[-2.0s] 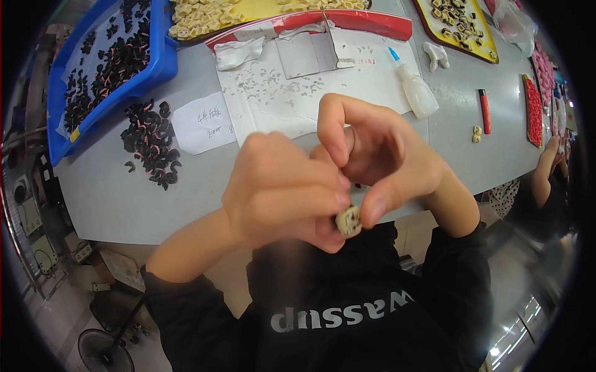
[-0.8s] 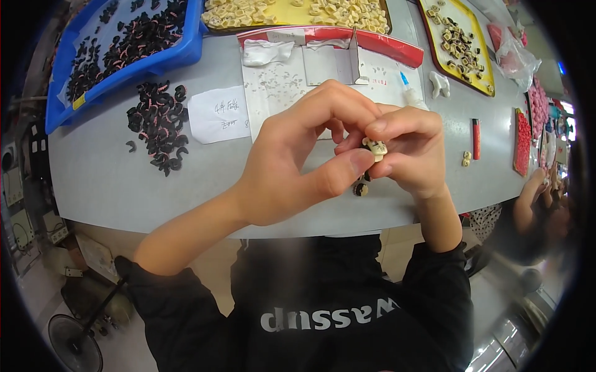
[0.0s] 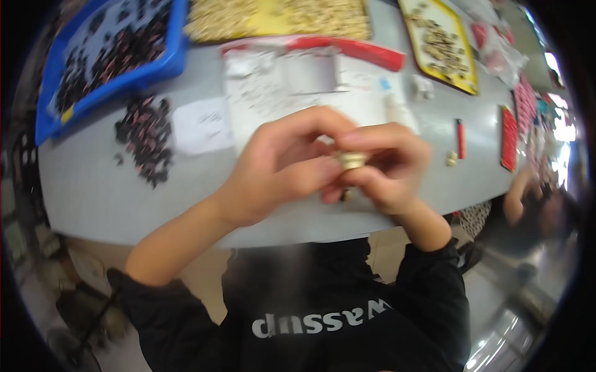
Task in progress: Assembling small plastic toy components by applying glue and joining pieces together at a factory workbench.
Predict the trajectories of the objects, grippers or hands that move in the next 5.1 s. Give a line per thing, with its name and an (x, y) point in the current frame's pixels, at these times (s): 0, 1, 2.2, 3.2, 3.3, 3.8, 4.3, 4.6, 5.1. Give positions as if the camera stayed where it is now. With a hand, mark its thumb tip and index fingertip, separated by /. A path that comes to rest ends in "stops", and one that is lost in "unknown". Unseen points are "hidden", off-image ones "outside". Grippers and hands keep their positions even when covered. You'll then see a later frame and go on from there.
cream toy figure with black band: (351, 161) (309, 141) (329, 151) (330, 166) (332, 166) (333, 169) (332, 168) (329, 166) (338, 162)
left hand: (332, 167)/(355, 149) (298, 139)/(318, 120) (312, 153)/(346, 139) (312, 173)/(353, 156) (312, 173)/(353, 158) (312, 175)/(347, 164) (322, 176)/(345, 168) (317, 173)/(345, 164) (321, 170)/(354, 149)
right hand: (341, 175)/(336, 140) (310, 159)/(306, 133) (326, 160)/(336, 133) (323, 175)/(335, 157) (324, 174)/(336, 156) (326, 179)/(341, 157) (323, 179)/(340, 161) (324, 175)/(338, 161) (329, 175)/(351, 148)

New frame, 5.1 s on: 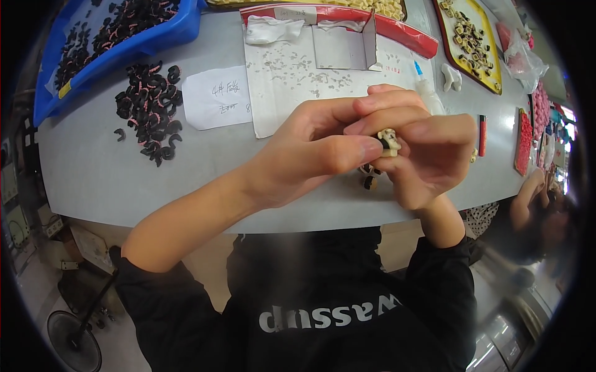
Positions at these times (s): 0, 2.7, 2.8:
cream toy figure with black band: (388, 142) (409, 235) (416, 231)
right hand: (376, 156)/(410, 129) (411, 211)/(457, 229) (402, 221)/(444, 238)

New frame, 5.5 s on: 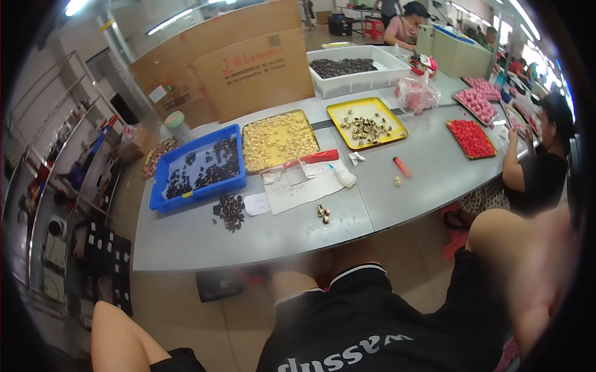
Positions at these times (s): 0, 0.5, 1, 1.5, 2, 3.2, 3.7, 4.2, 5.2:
cream toy figure with black band: hidden hidden (335, 158) (321, 170) (320, 194) (318, 197) (320, 199) (321, 193) (308, 187)
right hand: (553, 248)/(552, 244) (479, 164)/(478, 158) (328, 158)/(325, 156) (323, 170)/(316, 162) (321, 187)/(321, 176) (321, 184)/(317, 177) (323, 188)/(317, 178) (320, 182)/(314, 180) (316, 185)/(312, 181)

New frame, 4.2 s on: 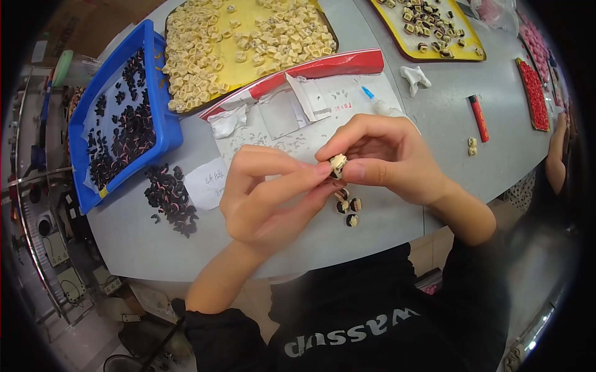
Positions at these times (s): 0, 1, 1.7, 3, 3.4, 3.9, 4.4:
cream toy figure with black band: (337, 166) (302, 162) (388, 190) stops
glue bottle with blue nozzle: (387, 110) (387, 110) (387, 110) (387, 110) (387, 110) (405, 121) (406, 55)
left hand: (329, 180)/(327, 166) (305, 187)/(317, 189) (281, 207)/(284, 203) (144, 221)/(141, 213) (168, 216)/(160, 206) (237, 212)/(233, 205) (333, 162)/(324, 133)
right hand: (347, 179)/(327, 157) (331, 180)/(319, 163) (353, 131)/(347, 124) (522, 125)/(531, 115) (433, 132)/(442, 110) (401, 134)/(413, 108) (439, 41)/(397, 43)

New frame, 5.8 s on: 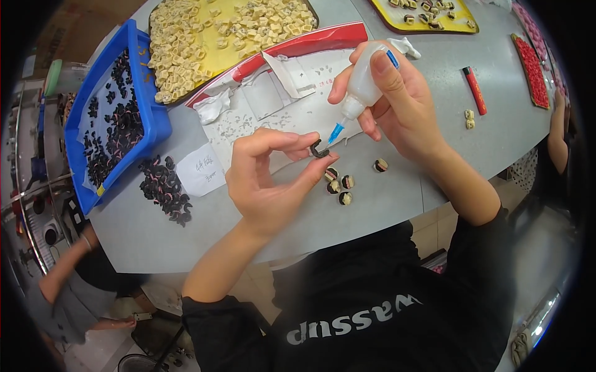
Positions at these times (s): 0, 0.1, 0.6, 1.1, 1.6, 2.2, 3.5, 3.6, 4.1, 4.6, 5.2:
glue bottle with blue nozzle: (367, 81) (368, 81) (371, 81) (371, 80) (372, 75) (419, 75) hidden hidden (395, 99) stops
black curved plastic piece: hidden hidden (317, 151) (319, 153) (316, 152) (305, 144) (302, 143) (303, 142) (305, 156) (309, 160) (321, 164)
cream plastic toy figure: (469, 114) (469, 114) (469, 114) (469, 114) (469, 114) (469, 114) (327, 111) (323, 125) (317, 150) (316, 159) (326, 163)
right hand: (391, 46)/(351, 60) (393, 48)/(352, 61) (395, 46)/(354, 59) (396, 46)/(356, 57) (399, 42)/(357, 53) (416, 83)/(433, 61) (338, 116)/(330, 98) (335, 129)/(326, 112) (328, 153)/(327, 134) (324, 159)/(326, 141) (336, 167)/(343, 119)

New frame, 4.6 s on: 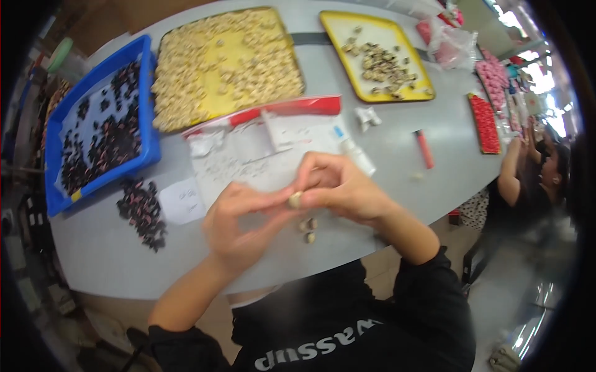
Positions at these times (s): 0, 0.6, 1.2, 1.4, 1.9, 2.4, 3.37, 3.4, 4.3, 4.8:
black curved plastic piece: (289, 201) (299, 204) (300, 214) (309, 221) (318, 247) (318, 260) (316, 266) (316, 266) hidden hidden
cream plastic toy figure: (296, 200) (308, 201) (309, 211) (315, 225) (322, 256) (323, 270) (318, 277) (315, 275) (284, 243) (284, 243)
left hand: (292, 209)/(268, 198) (303, 207)/(282, 194) (304, 217)/(281, 207) (314, 229)/(299, 216) (320, 264)/(308, 246) (316, 275)/(306, 263) (297, 284)/(309, 267) (295, 284)/(307, 267) (293, 243)/(279, 239) (296, 243)/(288, 234)
right hand: (300, 201)/(303, 187) (310, 207)/(317, 171) (309, 218)/(318, 174) (317, 233)/(320, 185) (326, 264)/(322, 199) (329, 277)/(323, 207) (323, 282)/(323, 214) (321, 281)/(322, 214) (298, 256)/(284, 256) (297, 253)/(285, 245)

